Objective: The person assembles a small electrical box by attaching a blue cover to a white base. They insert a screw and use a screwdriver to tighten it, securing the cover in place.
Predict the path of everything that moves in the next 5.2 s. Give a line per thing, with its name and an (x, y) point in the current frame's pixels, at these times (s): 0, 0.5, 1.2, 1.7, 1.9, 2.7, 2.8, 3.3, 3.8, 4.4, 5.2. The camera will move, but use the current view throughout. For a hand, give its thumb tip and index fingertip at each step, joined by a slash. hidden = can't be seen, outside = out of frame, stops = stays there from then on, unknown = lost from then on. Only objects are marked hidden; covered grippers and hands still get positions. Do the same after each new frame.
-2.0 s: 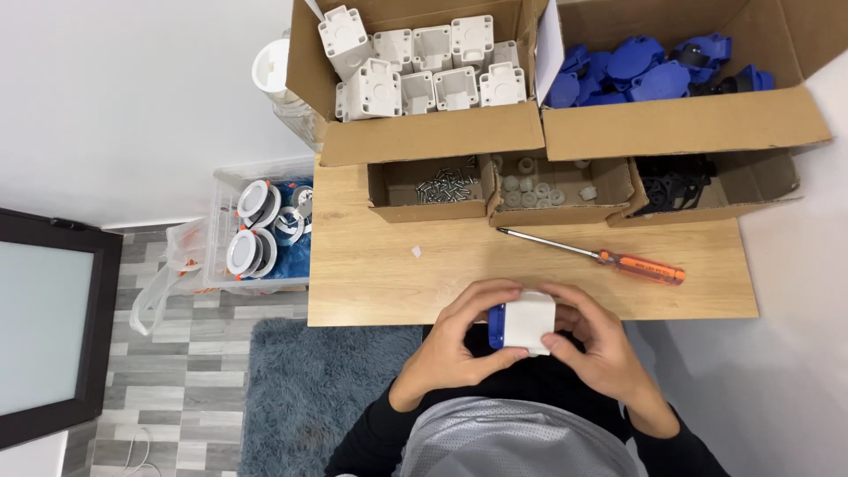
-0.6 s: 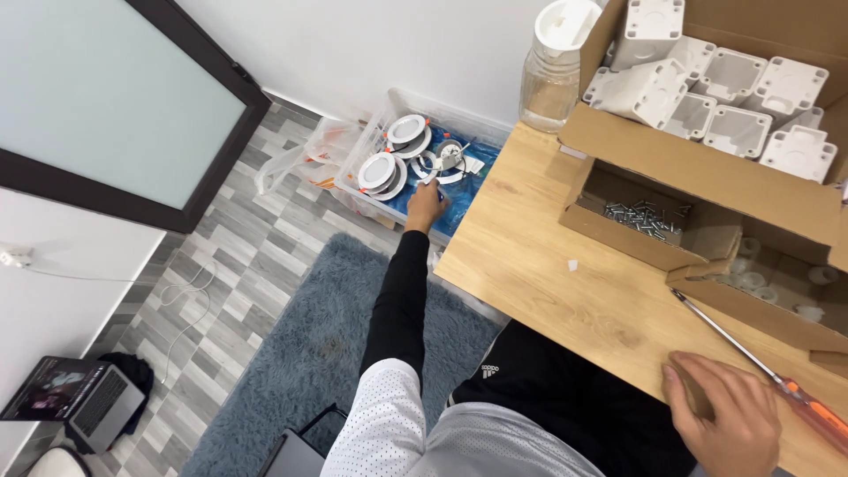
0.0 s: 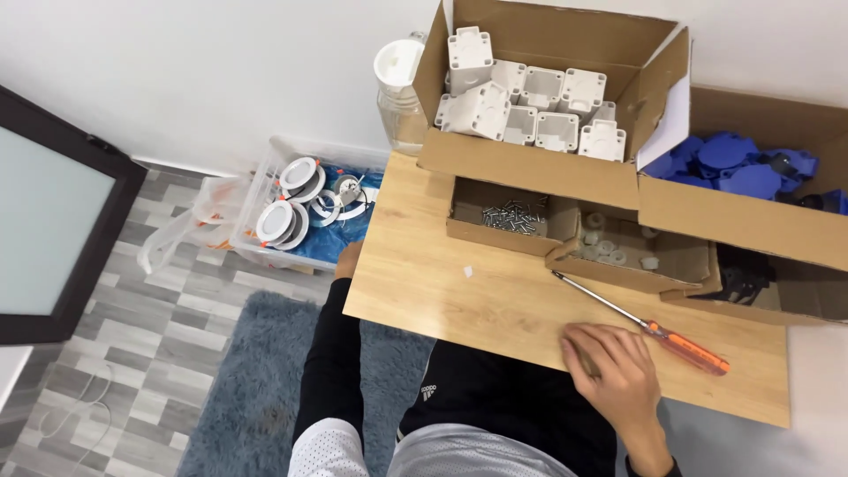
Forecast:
blue socket cover with black insert: (750, 182) (750, 182) (750, 182) (718, 214) (701, 231) (638, 295) (606, 320) (574, 342) (572, 346) (579, 344) (591, 334)
black rubber gasket: hidden hidden hidden hidden hidden hidden hidden hidden hidden (758, 260) (605, 350)
left hand: (376, 251)/(369, 261) (367, 107)/(365, 93) (666, 143)/(665, 104) (738, 171)/(777, 185) (727, 164)/(759, 179) (633, 313)/(669, 310) (602, 337)/(627, 334) (574, 360)/(587, 363) (570, 370)/(579, 375) (574, 370)/(580, 369) (583, 364)/(593, 366)
right hand: (566, 336)/(567, 334) (571, 340)/(572, 336) (577, 345)/(578, 340) (579, 348)/(580, 343) (580, 347)/(581, 343) (740, 345)/(743, 336) (760, 319)/(763, 305) (730, 273)/(733, 247) (732, 271)/(755, 270) (773, 270)/(767, 263) (613, 377)/(629, 361)

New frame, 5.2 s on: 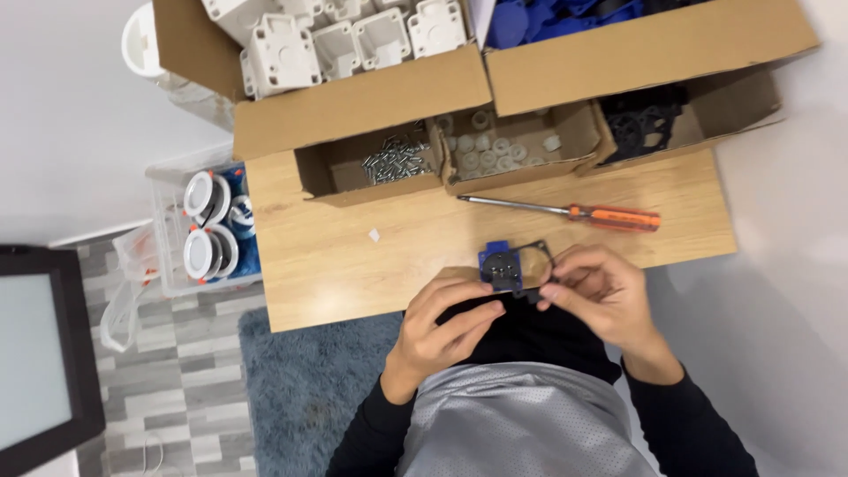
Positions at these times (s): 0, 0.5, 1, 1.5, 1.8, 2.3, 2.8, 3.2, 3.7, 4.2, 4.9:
black rubber gasket: (533, 266) (502, 303) (511, 298) (507, 268) (502, 263) (502, 267) stops
left hand: (499, 304)/(506, 305) (489, 299)/(497, 316) (483, 305)/(500, 309) (488, 283)/(497, 288) (487, 278)/(498, 280) (485, 280)/(495, 282) (491, 280)/(498, 280) (490, 281)/(495, 282) (485, 287)/(489, 286) (493, 293)/(480, 283) (525, 303)/(493, 228)
right hand: (549, 291)/(558, 270) (535, 314)/(525, 288) (532, 300)/(533, 296) (525, 288)/(529, 285) (522, 274)/(524, 278) (520, 276)/(521, 278) (515, 272)/(515, 271) (520, 276)/(518, 276) (522, 279)/(517, 282) (527, 280)/(528, 272) unknown

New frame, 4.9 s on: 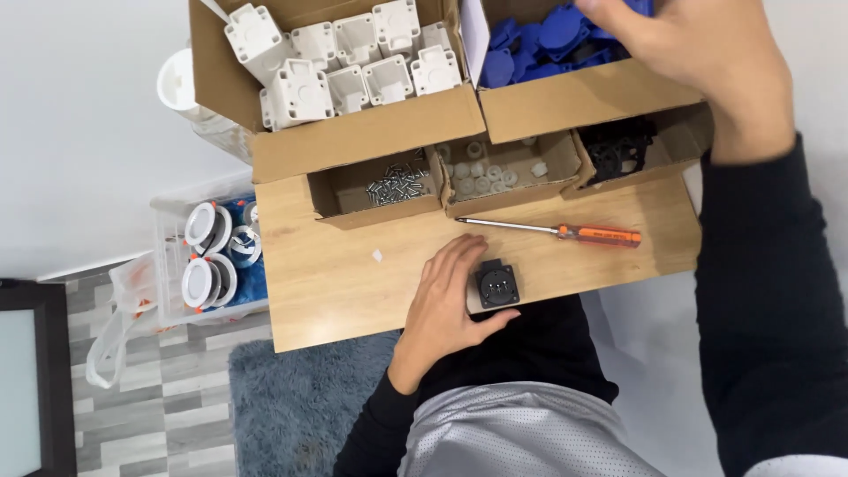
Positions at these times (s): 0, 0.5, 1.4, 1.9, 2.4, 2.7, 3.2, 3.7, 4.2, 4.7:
blue socket cover with black insert: (497, 285) (497, 285) (453, 279) (411, 289) (470, 297) (489, 289) (491, 292) (488, 290) stops
black rubber gasket: (497, 286) (497, 286) (453, 282) (414, 290) hidden hidden hidden hidden hidden hidden
white plastic box base: (299, 93) (299, 93) (348, 86) (515, 261) (496, 285) (503, 285) (491, 295) (483, 292) (482, 292) (478, 297)
left hand: (518, 314)/(486, 246) (510, 312)/(485, 248) (469, 303)/(442, 264) (403, 305)/(395, 253) (486, 321)/(468, 270) (497, 307)/(493, 267) (500, 311)/(492, 265) (500, 301)/(493, 262) (496, 301)/(491, 271) (495, 302)/(485, 278)

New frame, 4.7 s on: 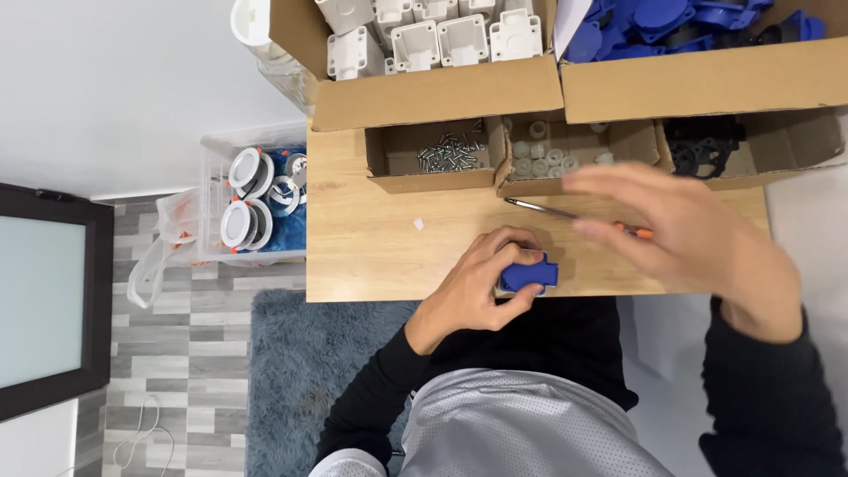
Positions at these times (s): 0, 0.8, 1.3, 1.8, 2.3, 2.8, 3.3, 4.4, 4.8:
blue socket cover with black insert: (529, 274) (529, 274) (529, 273) (529, 270) (530, 271) (526, 271) (529, 280) (538, 287) (538, 291)
white plastic box base: (522, 281) (523, 279) (524, 278) (525, 275) (525, 273) (518, 274) (529, 275) (538, 260) (543, 267)
small white plastic plug: hidden hidden (544, 136) (604, 256) (602, 277) (570, 272) (561, 279) hidden hidden
left hand: (540, 288)/(534, 263) (541, 291)/(538, 262) (549, 298)/(539, 260) (553, 299)/(554, 266) (550, 300)/(556, 266) (537, 296)/(535, 248) (537, 299)/(535, 260) (542, 289)/(549, 277) (548, 302)/(548, 281)
right hand: (579, 231)/(560, 188) (507, 123)/(544, 144) (548, 177)/(542, 147) (588, 272)/(606, 252) (590, 285)/(598, 265) (570, 284)/(573, 261) (566, 287)/(565, 266) (595, 265)/(583, 253) (572, 276)/(557, 279)

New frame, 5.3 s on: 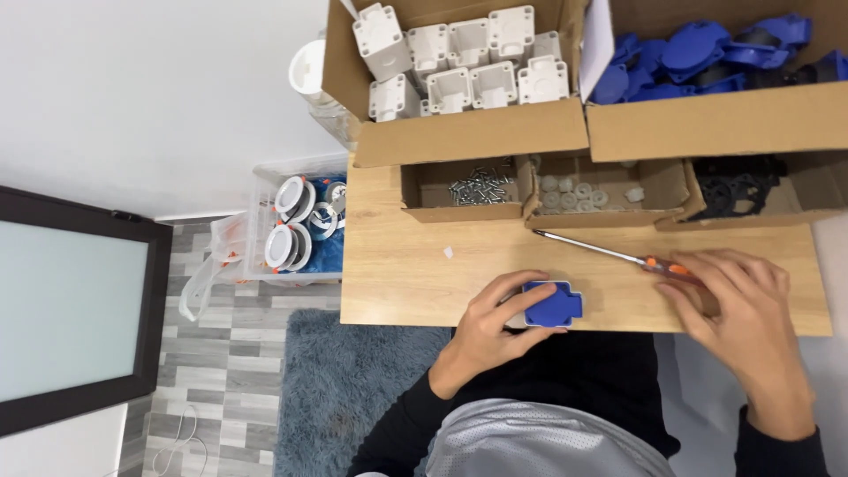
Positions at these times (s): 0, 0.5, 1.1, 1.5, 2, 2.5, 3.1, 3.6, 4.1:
orange-handled screwdriver: (643, 262) (679, 264) (540, 176) (546, 181) (617, 212) (661, 257) (696, 264) (694, 258) (720, 272)
small metal screw: hidden hidden hidden hidden (494, 184) (489, 225) (499, 234) (499, 241) (551, 297)
left hand: (563, 331)/(551, 286) (565, 328)/(554, 281) (564, 326)/(556, 280) (563, 326)/(556, 280) (507, 283)/(498, 253) (497, 229)/(492, 217) (492, 239)/(494, 229) (494, 248)/(495, 239) (553, 309)/(550, 291)
right hand: (667, 287)/(676, 263) (735, 282)/(741, 259) (557, 191)/(559, 172) (572, 193)/(582, 178) (687, 235)/(755, 227) (759, 282)/(824, 267) (826, 296)/outside (819, 279)/outside outside/(769, 222)

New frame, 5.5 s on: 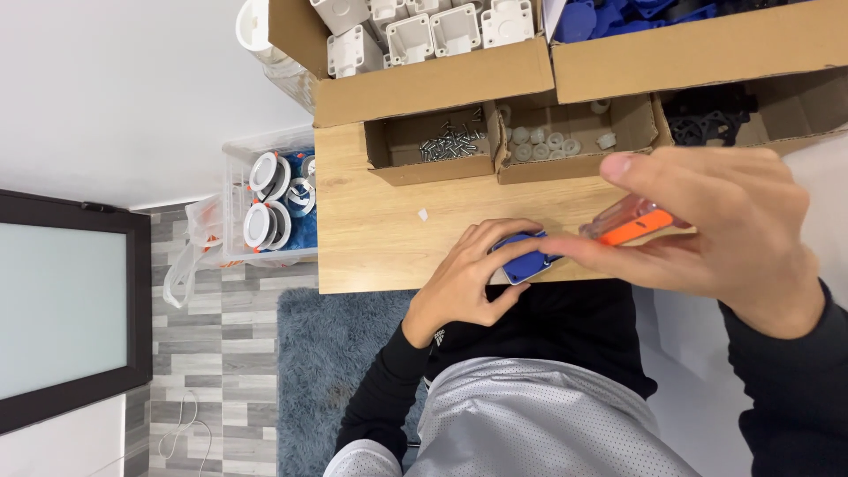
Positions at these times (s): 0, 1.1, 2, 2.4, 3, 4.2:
small metal screw: (547, 262) (550, 243) stops
left hand: (524, 280)/(545, 244) (543, 278)/(544, 229) stops
right hand: (549, 244)/(607, 158) (571, 242)/(597, 168) (549, 250)/(610, 172) (639, 253)/(592, 205) (555, 270)/(606, 181) (641, 241)/(594, 177)

